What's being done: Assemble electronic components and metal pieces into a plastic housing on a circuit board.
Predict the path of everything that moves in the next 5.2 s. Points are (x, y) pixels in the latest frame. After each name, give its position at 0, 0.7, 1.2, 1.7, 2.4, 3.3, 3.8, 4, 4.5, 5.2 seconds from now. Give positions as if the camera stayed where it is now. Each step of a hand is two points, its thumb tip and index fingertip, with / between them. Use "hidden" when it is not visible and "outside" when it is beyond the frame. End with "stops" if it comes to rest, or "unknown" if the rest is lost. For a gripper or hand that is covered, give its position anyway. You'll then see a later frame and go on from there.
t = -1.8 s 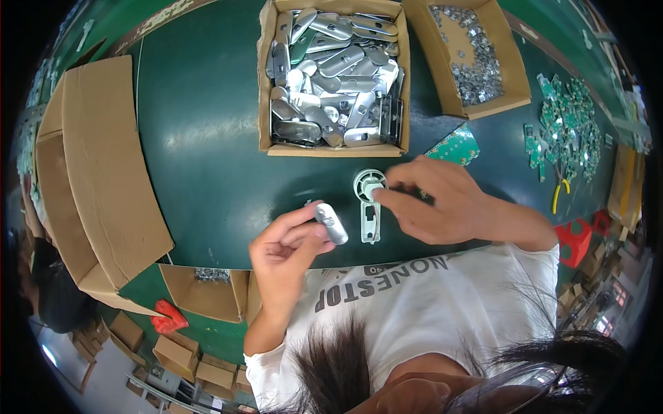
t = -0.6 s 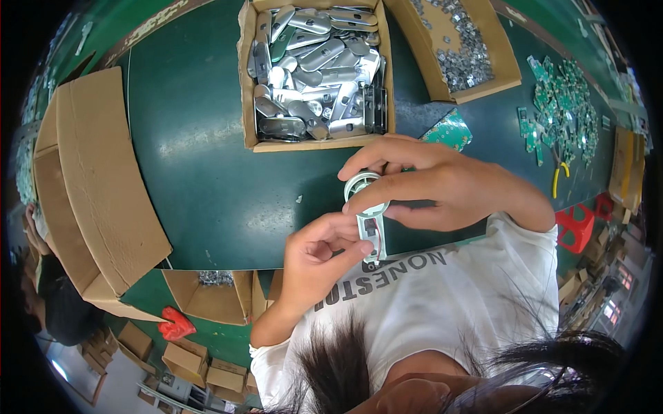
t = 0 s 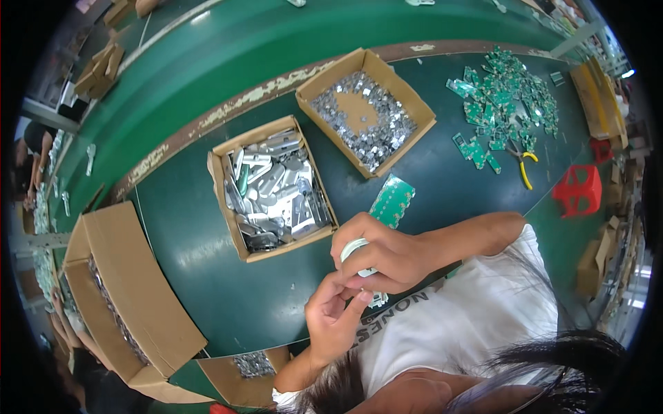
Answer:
pale green plastic fan housing: (365, 269) (356, 252) (374, 232) (399, 228) (496, 140) (389, 197) (387, 205) (395, 209) stops
small green circuit board: hidden hidden hidden hidden hidden hidden (360, 246) (350, 267) (358, 242) (356, 234)
left hand: (369, 295)/(359, 276) (361, 283)/(355, 266) (367, 265)/(320, 243) (398, 267)/(381, 260) (395, 232)/(401, 215) (360, 257)/(359, 244) (371, 257)/(367, 249) (366, 257)/(359, 251) (355, 251)/(340, 249) (362, 252)/(351, 255)
right hand: (351, 284)/(344, 275) (350, 266)/(331, 234) (372, 257)/(352, 203) (391, 253)/(373, 253) (475, 158)/(483, 141) (397, 225)/(358, 189) (379, 239)/(349, 209) (376, 251)/(370, 240) (369, 257)/(368, 249) (373, 250)/(371, 246)

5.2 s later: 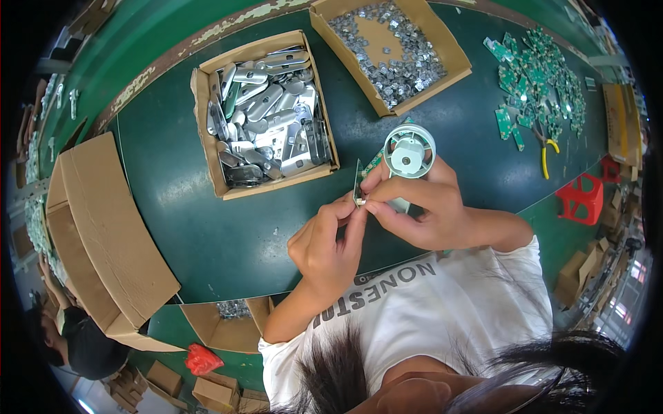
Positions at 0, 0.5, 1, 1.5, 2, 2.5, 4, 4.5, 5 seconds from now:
pale green plastic fan housing: (407, 164) (408, 163) (395, 157) (392, 160) (380, 167) (365, 178) (363, 182) (369, 178) (385, 167)
small green circuit board: (358, 182) (364, 186) (362, 188) (361, 198) (366, 244) (360, 225) (362, 210) (366, 205) (371, 220)
left hand: (361, 204)/(349, 206) (362, 205)/(352, 208) (362, 205)/(353, 209) (359, 212)/(352, 210) (364, 228)/(359, 230) (359, 214)/(358, 219) (362, 208)/(325, 157) (367, 207)/(348, 171) (371, 207)/(360, 196)
right hand: (376, 205)/(375, 200) (377, 204)/(378, 200) (373, 211)/(376, 201) (370, 218)/(373, 210) (379, 201)/(335, 166) (381, 201)/(379, 194) (387, 192)/(380, 182) (384, 199)/(382, 185) (370, 206)/(364, 201)

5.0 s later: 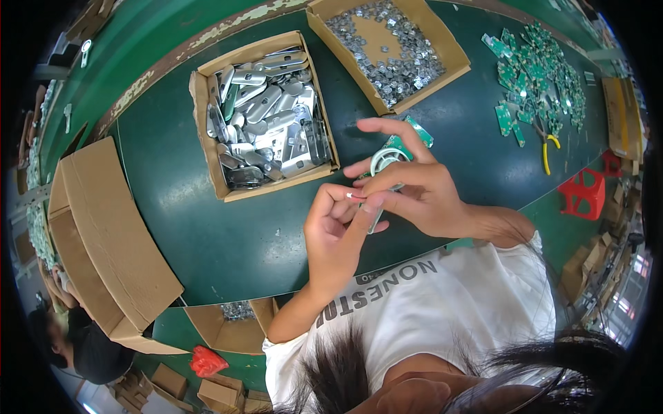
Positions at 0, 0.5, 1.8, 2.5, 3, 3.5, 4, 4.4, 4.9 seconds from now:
pale green plastic fan housing: (385, 166) (400, 182) (400, 160) (403, 149) (402, 155) (405, 156) (406, 156) (405, 157) (389, 157)
small green circuit board: (373, 219) (345, 214) (337, 228) (362, 192) (359, 198) (360, 202) (360, 198) (361, 197) (365, 201)
left hand: (373, 206)/(362, 196) (357, 210)/(354, 192) (362, 213)/(354, 204) (362, 202)/(349, 198) (363, 203)/(350, 215) (365, 210)/(352, 216) (362, 206)/(351, 214) (364, 207)/(355, 214) (363, 210)/(358, 212)
right hand: (372, 206)/(366, 200) (385, 208)/(383, 201) (380, 212)/(373, 192) (374, 204)/(380, 193) (372, 208)/(379, 198) (373, 210)/(380, 200) (375, 206)/(378, 201) (374, 201)/(379, 197) (375, 214)/(379, 205)

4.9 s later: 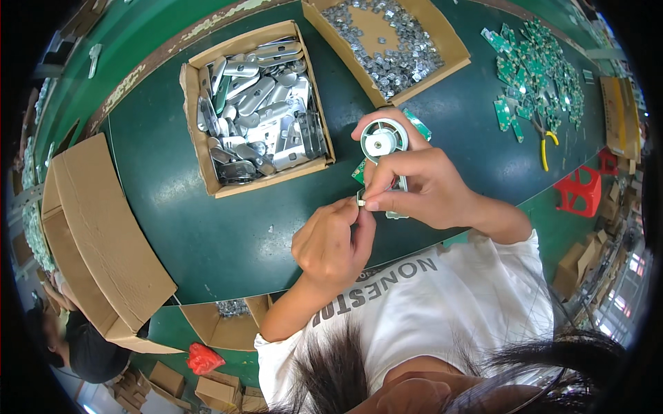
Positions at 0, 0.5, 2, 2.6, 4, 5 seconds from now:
pale green plastic fan housing: (386, 151) (390, 155) (371, 171) (373, 175) outside hidden
small green circuit board: (360, 196) (338, 215) (375, 200) (375, 204) hidden hidden
pale green plastic fan housing: hidden hidden hidden hidden outside (159, 115)
left hand: (359, 205)/(353, 207) (343, 208)/(336, 206) (371, 193)/(368, 194) (377, 197)/(367, 184) (315, 229)/(325, 213) (165, 139)/(158, 139)
right hand: (372, 209)/(375, 200) (372, 197)/(342, 172) (387, 180)/(382, 173) (394, 192)/(388, 183) outside (391, 63)/(384, 53)

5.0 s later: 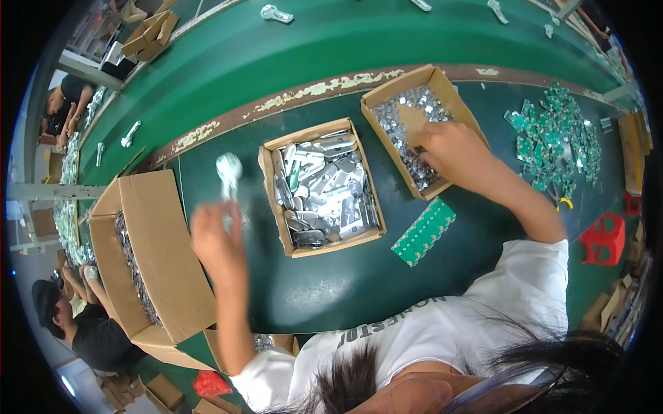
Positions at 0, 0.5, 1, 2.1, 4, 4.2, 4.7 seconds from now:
pale green plastic fan housing: (229, 181) (254, 226) (254, 226) (254, 226) (254, 226) (254, 226) (262, 228)
silver oblong cover plate: hidden hidden (343, 238) (369, 245) (374, 249) (368, 262) (301, 310)
small silver button piece: hidden hidden (380, 235) (365, 240) (371, 248) (365, 262) hidden
left hand: (234, 203)/(228, 202) (329, 217)/(327, 200) (330, 235)/(326, 231) (364, 251)/(366, 241) (366, 258)/(366, 245) (361, 273)/(361, 255) (296, 317)/(296, 308)
right hand: (424, 155)/(420, 146) (424, 145)/(429, 143) (393, 240)/(391, 226) (382, 242)/(378, 235) (385, 254)/(378, 243) (378, 269)/(375, 256) (266, 219)/(263, 201)

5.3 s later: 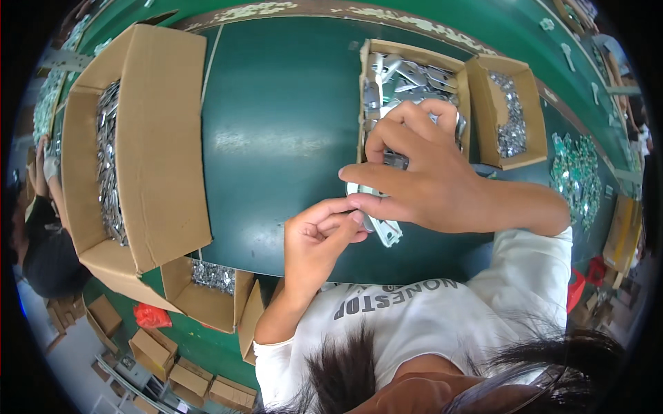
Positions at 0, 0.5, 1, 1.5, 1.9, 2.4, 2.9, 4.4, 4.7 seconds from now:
pale green plastic fan housing: (375, 215) (397, 207) (405, 208) (409, 209) (427, 241) (434, 210) (439, 212) (519, 207) (514, 212)
small green circuit board: hidden hidden hidden hidden hidden hidden hidden (461, 210) (468, 224)
left hand: (356, 216)/(359, 200) (382, 220)/(391, 208) (396, 224)/(398, 206) (399, 221)/(402, 206) (410, 234)/(410, 213) (422, 235)/(419, 215) (430, 245)/(423, 197) (466, 224)/(477, 215) (470, 234)/(473, 224)
right hand: (366, 203)/(364, 178) (376, 188)/(386, 166) (378, 183)/(399, 167) (385, 179)/(399, 155) (392, 195)/(398, 179) (405, 190)/(418, 180) (419, 177)/(433, 172) (497, 214)/(490, 211) (484, 227)/(487, 216)

